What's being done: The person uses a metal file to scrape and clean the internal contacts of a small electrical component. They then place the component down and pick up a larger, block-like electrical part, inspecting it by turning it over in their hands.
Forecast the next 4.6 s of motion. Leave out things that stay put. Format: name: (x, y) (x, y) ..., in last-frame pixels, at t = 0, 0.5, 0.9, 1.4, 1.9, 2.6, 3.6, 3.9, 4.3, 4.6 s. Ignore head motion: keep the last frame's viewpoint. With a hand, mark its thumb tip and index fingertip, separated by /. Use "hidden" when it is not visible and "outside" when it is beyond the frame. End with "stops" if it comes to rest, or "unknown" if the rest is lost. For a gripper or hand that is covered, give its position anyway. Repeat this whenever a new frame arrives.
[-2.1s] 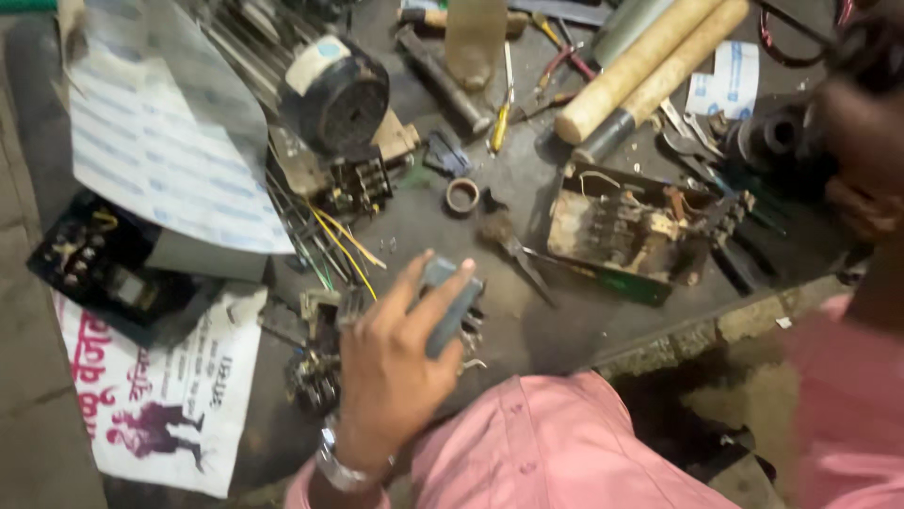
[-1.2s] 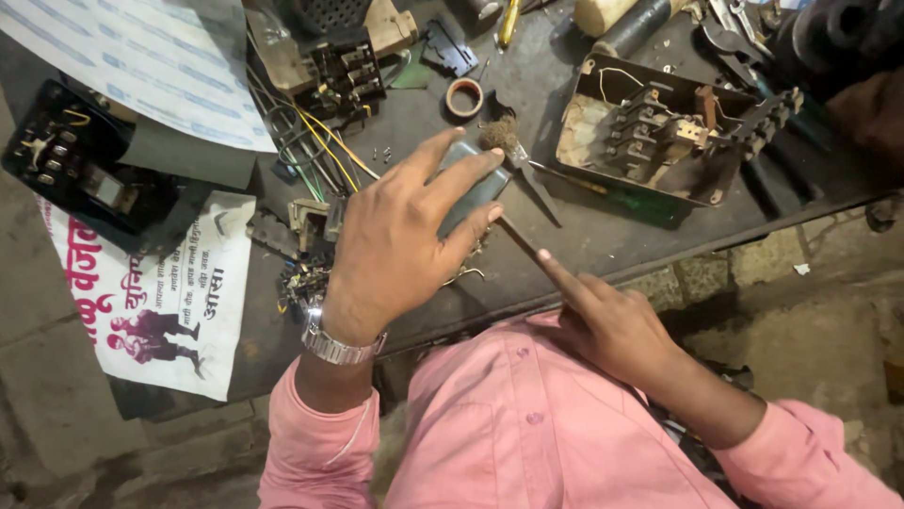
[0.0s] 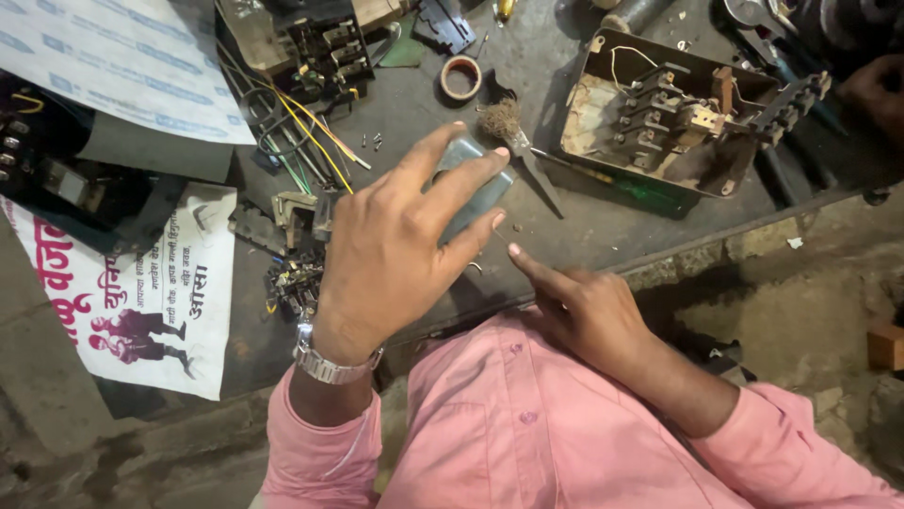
flat metal file with wooden handle: (523, 263) (507, 250) (532, 265) (518, 239) (504, 233) (508, 225) (522, 237) (511, 221) (499, 225) (495, 219)
small blue-grey switch box with contacts and white wire: (466, 198) (465, 203) (473, 202) (486, 209) (485, 195) (485, 194) (472, 197) (479, 189) (489, 188) (488, 190)
left hand: (496, 216)/(497, 152) (497, 213)/(498, 148) (500, 214)/(500, 151) (520, 198)/(515, 138) (518, 198)/(516, 136) (521, 199)/(516, 128) (504, 191)/(510, 122) (517, 177)/(522, 107) (522, 170)/(526, 105) (530, 171)/(533, 107)
right hand: (530, 302)/(507, 236) (532, 306)/(507, 236) (551, 331)/(548, 262) (545, 295)/(527, 230) (530, 289)/(500, 209) (539, 263)/(501, 206) (536, 290)/(529, 222) (531, 266)/(518, 212) (524, 266)/(497, 218) (523, 265)/(497, 213)

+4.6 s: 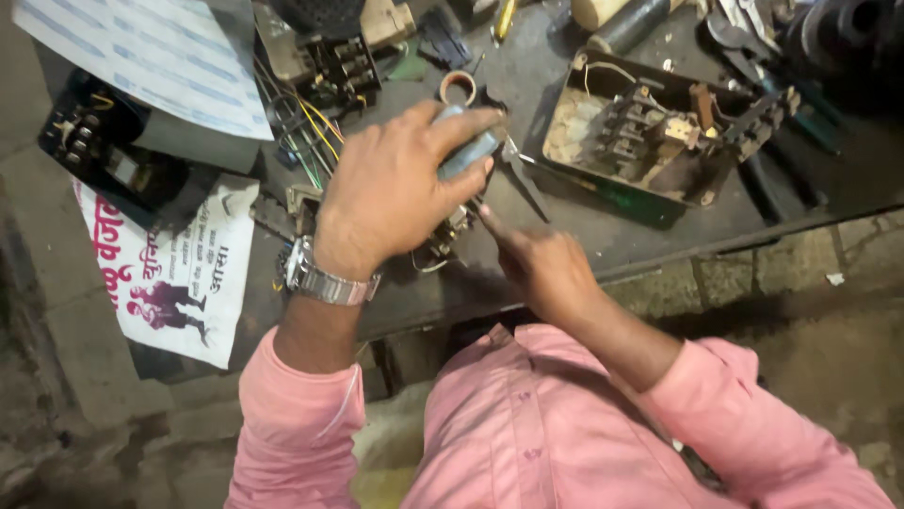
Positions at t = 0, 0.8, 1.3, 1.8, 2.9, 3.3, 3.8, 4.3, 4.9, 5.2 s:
flat metal file with wooden handle: (486, 221) (481, 237) (502, 277) (477, 263) (467, 269) (470, 265) stops
small blue-grey switch box with contacts and white wire: (456, 184) (439, 208) (451, 208) (463, 207) (433, 218) stops
left hand: (491, 167)/(496, 114) (457, 178)/(450, 153) unknown
right hand: (511, 265)/(487, 215) (516, 288)/(485, 234) (529, 325)/(507, 273) (503, 302)/(475, 253) (496, 311)/(468, 259) (496, 312)/(477, 265) (481, 293)/(481, 269) (486, 291)/(485, 266) (482, 288)/(480, 265) (480, 286)/(481, 264)

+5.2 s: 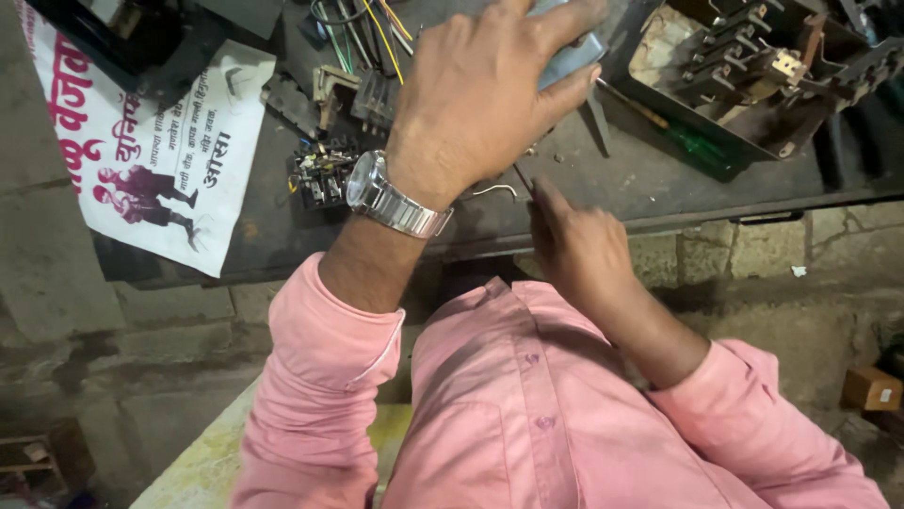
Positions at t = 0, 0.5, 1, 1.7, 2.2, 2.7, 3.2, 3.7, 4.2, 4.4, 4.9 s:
flat metal file with wooden handle: (528, 185) (554, 229) (519, 197) (523, 196) (520, 189) (522, 200) (542, 231) (510, 183) (509, 177) (520, 197) (520, 187)
left hand: (597, 77)/(589, 8) (584, 72)/(577, 1) (597, 77)/(586, 19) (604, 77)/(594, 9) (598, 82)/(590, 23) (603, 92)/(603, 30) (596, 83)/(593, 12) (597, 76)/(594, 8) (602, 84)/(606, 3) (612, 77)/(617, 2) (609, 68)/outside
right hand: (534, 212)/(537, 188) (561, 265)/(566, 234) (525, 217)/(535, 212) (535, 215)/(544, 208) (547, 221)/(548, 212) (531, 241)/(541, 227) (536, 251)/(553, 245) (531, 221)/(535, 207) (534, 217)/(535, 196) stops

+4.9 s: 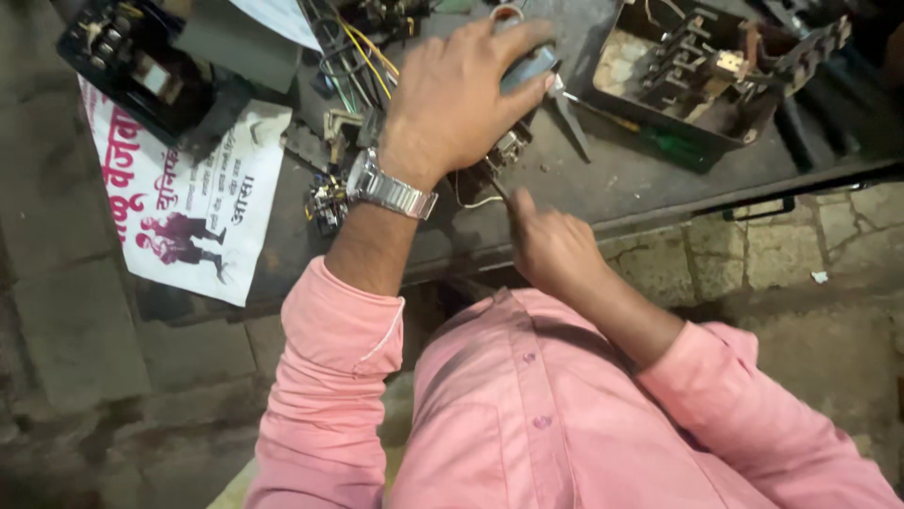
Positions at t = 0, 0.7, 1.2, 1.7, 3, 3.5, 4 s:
flat metal file with wooden handle: (506, 197) (503, 193) (500, 188) (487, 184) (497, 198) (484, 184) (478, 189)
right hand: (520, 219)/(524, 205) (532, 230)/(525, 197) (524, 226)/(505, 176) (522, 239)/(490, 177) (529, 261)/(504, 190) (517, 237)/(484, 172) (514, 238)/(477, 175)

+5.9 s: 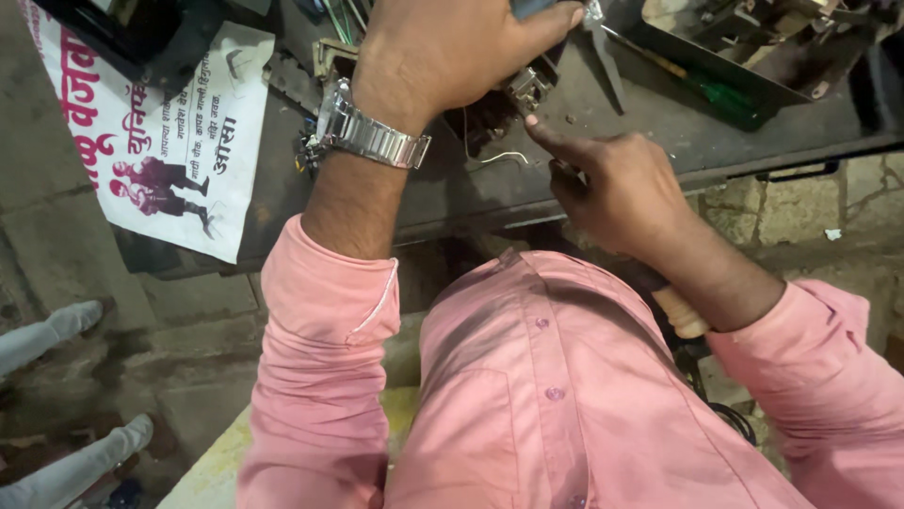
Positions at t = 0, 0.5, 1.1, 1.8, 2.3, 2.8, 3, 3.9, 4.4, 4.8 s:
flat metal file with wooden handle: (528, 120) (523, 124) (515, 113) (548, 139) (536, 120) (530, 113) (528, 110) (533, 115) (528, 115) (523, 120)
small blue-grey switch box with contacts and white wire: (516, 68) (514, 68) (511, 60) (533, 44) (528, 40) (522, 36) (521, 36) (527, 34) (528, 39) (524, 48)
left hand: (573, 28)/(524, 6) (571, 27)/(515, 10) (567, 17)/outside outside outside outside outside outside outside outside
right hand: (559, 178)/(533, 123) (553, 177)/(524, 125) (548, 178)/(520, 127) (558, 174)/(564, 158) (554, 163)/(562, 136) (556, 168)/(556, 108) (557, 169)/(555, 111) (555, 167)/(560, 140) (556, 164)/(557, 124) (552, 166)/(554, 119)

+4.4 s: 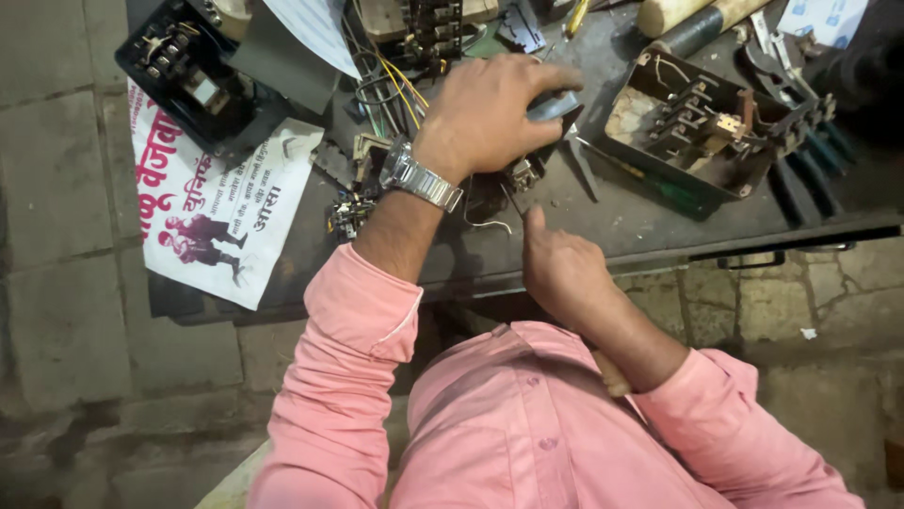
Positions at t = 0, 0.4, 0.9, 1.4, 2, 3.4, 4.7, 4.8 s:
flat metal file with wooden handle: (518, 209) (515, 213) (525, 215) (520, 221) (516, 213) (526, 234) (581, 239) (568, 231)
left hand: (560, 123)/(574, 79) (559, 127)/(575, 81) (567, 138)/(582, 86) (562, 135)/(580, 84) (557, 124)/(576, 78) (541, 135)/(565, 95) (525, 120)/(548, 75) (527, 115)/(553, 69)
right hand: (540, 246)/(540, 217) (537, 248)/(537, 214) (540, 248)/(543, 220) (534, 249)/(538, 225) (532, 249)/(535, 221) (545, 264)/(546, 246) (586, 284)/(592, 236) (579, 282)/(584, 229)

